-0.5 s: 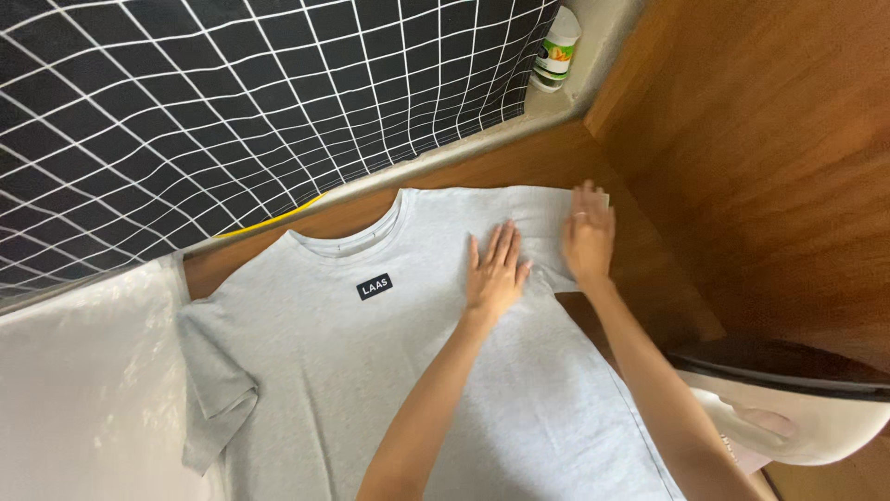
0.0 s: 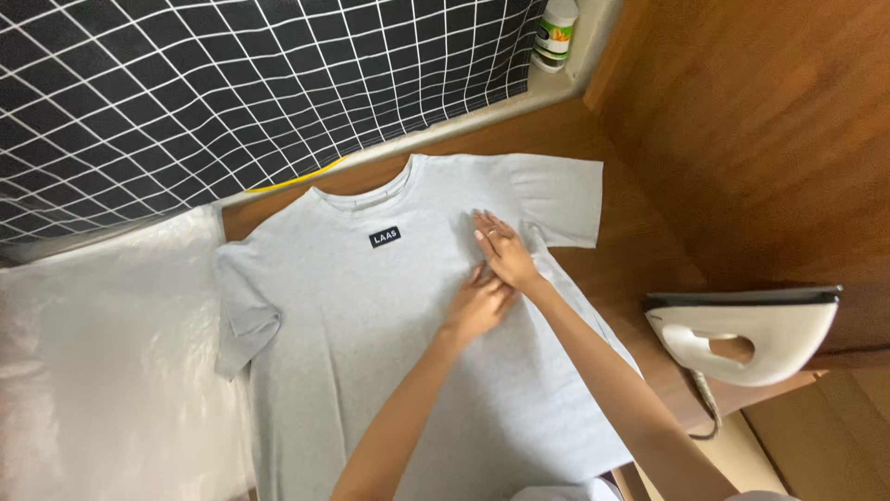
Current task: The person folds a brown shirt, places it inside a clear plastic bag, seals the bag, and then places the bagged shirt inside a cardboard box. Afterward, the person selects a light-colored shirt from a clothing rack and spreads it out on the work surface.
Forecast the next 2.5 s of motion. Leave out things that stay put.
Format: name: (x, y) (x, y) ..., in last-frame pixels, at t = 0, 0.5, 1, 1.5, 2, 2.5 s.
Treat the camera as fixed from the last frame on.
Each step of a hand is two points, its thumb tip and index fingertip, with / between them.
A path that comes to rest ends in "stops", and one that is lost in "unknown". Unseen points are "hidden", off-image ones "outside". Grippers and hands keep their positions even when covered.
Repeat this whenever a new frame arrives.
light grey t-shirt: (417, 331) (421, 350) (421, 352) (431, 359) (433, 365) (445, 384)
left hand: (512, 298)/(514, 289) (499, 272)/(493, 244) (499, 358)/(502, 343) (539, 304)/(533, 274) (550, 395)/(556, 371) (573, 341)/(563, 309)
right hand: (476, 233)/(472, 221) (537, 325)/(534, 295) (489, 287)/(489, 264) (571, 367)/(565, 339) (550, 334)/(543, 312) (646, 448)/(631, 412)

